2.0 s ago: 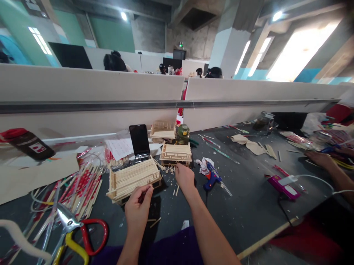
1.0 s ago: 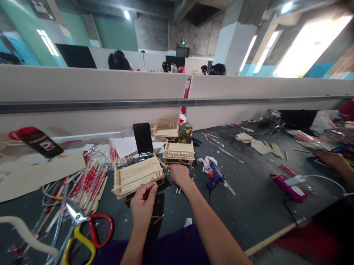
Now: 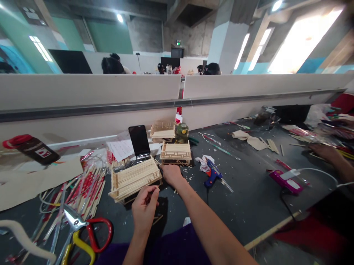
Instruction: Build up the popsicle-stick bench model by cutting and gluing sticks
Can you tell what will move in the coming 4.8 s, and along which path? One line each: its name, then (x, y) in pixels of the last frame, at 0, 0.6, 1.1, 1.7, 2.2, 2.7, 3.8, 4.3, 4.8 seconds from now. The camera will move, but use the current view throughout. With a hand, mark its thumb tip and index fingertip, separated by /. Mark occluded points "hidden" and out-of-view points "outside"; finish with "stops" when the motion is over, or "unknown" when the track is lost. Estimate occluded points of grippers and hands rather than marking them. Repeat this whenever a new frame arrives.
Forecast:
short wooden stick piece: (157, 187) (155, 189) (161, 191) (157, 194) (146, 195) (141, 199) (144, 183) stops
short wooden stick piece: hidden hidden (172, 175) (160, 192) (162, 189) (166, 190) (160, 194) stops
left hand: (158, 190)/(157, 188) (154, 191)/(155, 190) (162, 193)/(163, 194) (158, 193)/(158, 192) (146, 195)/(147, 193) (140, 199)/(141, 197) (146, 184)/(146, 182) stops
right hand: (163, 171)/(161, 171) (163, 169)/(163, 172) (173, 176)/(172, 180) (163, 192)/(163, 192) (167, 191)/(161, 189) (171, 189)/(172, 193) (163, 193)/(162, 197) stops

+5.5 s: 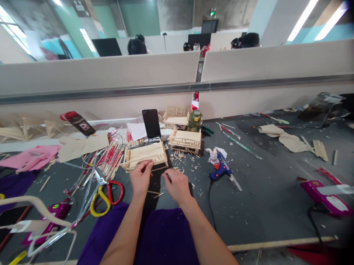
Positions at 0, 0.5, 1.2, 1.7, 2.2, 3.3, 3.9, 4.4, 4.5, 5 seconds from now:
short wooden stick piece: (152, 162) (152, 162) (152, 162) (150, 165) (148, 181) (151, 185) (154, 190) (155, 190) (154, 190) (152, 187)
short wooden stick piece: hidden hidden hidden hidden hidden (178, 176) (157, 191) (156, 192) (155, 193) (152, 185)
left hand: (152, 162)/(152, 162) (152, 162)/(152, 162) (152, 162)/(153, 162) (151, 166)/(150, 165) (147, 183)/(149, 180) (151, 186)/(156, 183) (154, 191)/(157, 185) (155, 190)/(155, 183) (153, 190)/(154, 185) (153, 189)/(156, 188)
right hand: (165, 174)/(165, 178) (165, 175)/(165, 177) (165, 175)/(165, 178) (165, 174)/(167, 179) (176, 169)/(175, 169) (179, 177)/(178, 177) (155, 187)/(157, 190) (151, 189)/(156, 190) (150, 189)/(156, 189) (150, 182)/(155, 185)

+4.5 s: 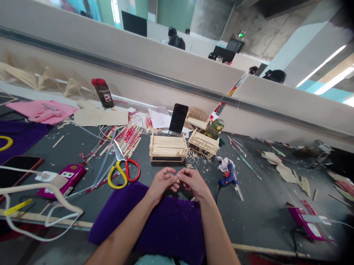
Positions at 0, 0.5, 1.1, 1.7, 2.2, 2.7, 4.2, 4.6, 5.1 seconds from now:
short wooden stick piece: (179, 180) (178, 173) (179, 173) (179, 175) (196, 171) hidden hidden hidden hidden
short wooden stick piece: hidden hidden hidden hidden hidden (191, 166) (181, 176) stops
left hand: (180, 177)/(175, 173) (179, 176)/(178, 176) (179, 176)/(178, 178) (181, 177)/(179, 179) (180, 175)/(178, 177) (178, 174)/(174, 175) (181, 177)/(181, 179) stops
right hand: (177, 175)/(178, 177) (179, 169)/(178, 173) (180, 171)/(179, 172) (179, 173)/(178, 175) (200, 170)/(197, 174) (195, 167)/(192, 167) (181, 172)/(180, 172) stops

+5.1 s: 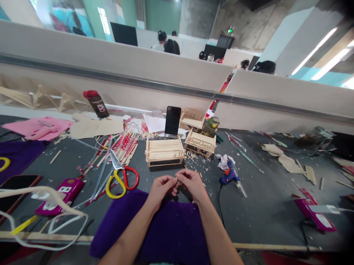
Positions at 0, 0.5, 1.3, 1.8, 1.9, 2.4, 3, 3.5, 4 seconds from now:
short wooden stick piece: (176, 180) (176, 178) (174, 177) (175, 175) (176, 175) (178, 179) (178, 180) (177, 177) (171, 174)
left hand: (178, 179)/(177, 183) (178, 180)/(179, 182) (177, 178)/(178, 181) (175, 177)/(175, 181) (176, 178)/(175, 182) (180, 181)/(179, 185) (180, 180)/(180, 185) (177, 179)/(177, 183) (170, 177)/(171, 182)
right hand: (176, 174)/(176, 176) (178, 173)/(177, 176) (178, 171)/(177, 173) (182, 182)/(178, 184) (188, 177)/(184, 176) (180, 176)/(179, 178) (180, 176)/(180, 178) (190, 171)/(187, 170) (187, 177)/(183, 178)

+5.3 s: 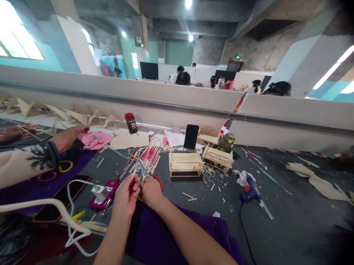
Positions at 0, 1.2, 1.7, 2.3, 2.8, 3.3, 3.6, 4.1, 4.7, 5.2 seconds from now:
scissors with red and yellow handles: (145, 177) (145, 177) (146, 177) (164, 183) (199, 197) (202, 201) (201, 201) (205, 206) (218, 205) (218, 207)
short wooden stick piece: (136, 174) (147, 182) (138, 187) (144, 180) (186, 181) (192, 188) (192, 189) (197, 189) (216, 184) (218, 184)
left hand: (136, 175)/(136, 176) (148, 184)/(146, 184) (138, 192)/(136, 190) (141, 183)/(142, 185) (185, 182)/(185, 190) (191, 189)/(190, 197) (192, 190)/(190, 198) (197, 188)/(196, 197) (215, 182)/(212, 191) (217, 185)/(217, 190)
right hand: (139, 190)/(139, 187) (199, 187)/(193, 187) (142, 197)/(148, 187) (163, 195)/(167, 177) (200, 210)/(198, 188) (199, 211)/(202, 191) (197, 212)/(201, 191) (201, 212)/(201, 195) (218, 205)/(213, 211) (217, 209)/(214, 207)

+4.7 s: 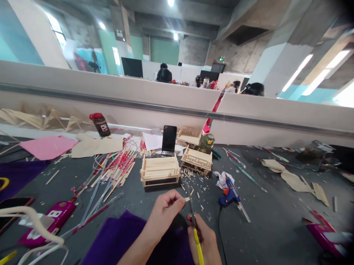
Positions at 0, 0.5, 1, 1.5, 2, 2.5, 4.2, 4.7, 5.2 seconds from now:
scissors with red and yellow handles: (193, 219) (196, 224) (194, 220) (192, 217) (193, 224) (189, 224) (108, 177) (111, 171) (111, 171)
short wooden stick piece: (187, 199) (190, 199) (184, 194) (183, 192) (184, 199) (179, 201) hidden hidden hidden
left hand: (186, 197)/(183, 208) (188, 200)/(188, 205) (183, 197)/(182, 204) (181, 192)/(181, 202) (180, 198)/(181, 206) (176, 205)/(178, 211) unknown
right hand: (190, 224)/(185, 230) (190, 226)/(187, 224) (189, 230)/(187, 224) (188, 225)/(185, 222) (189, 227)/(184, 218) (188, 230)/(186, 214) (106, 187)/(111, 176) (83, 185)/(91, 159) (210, 202)/(181, 174)

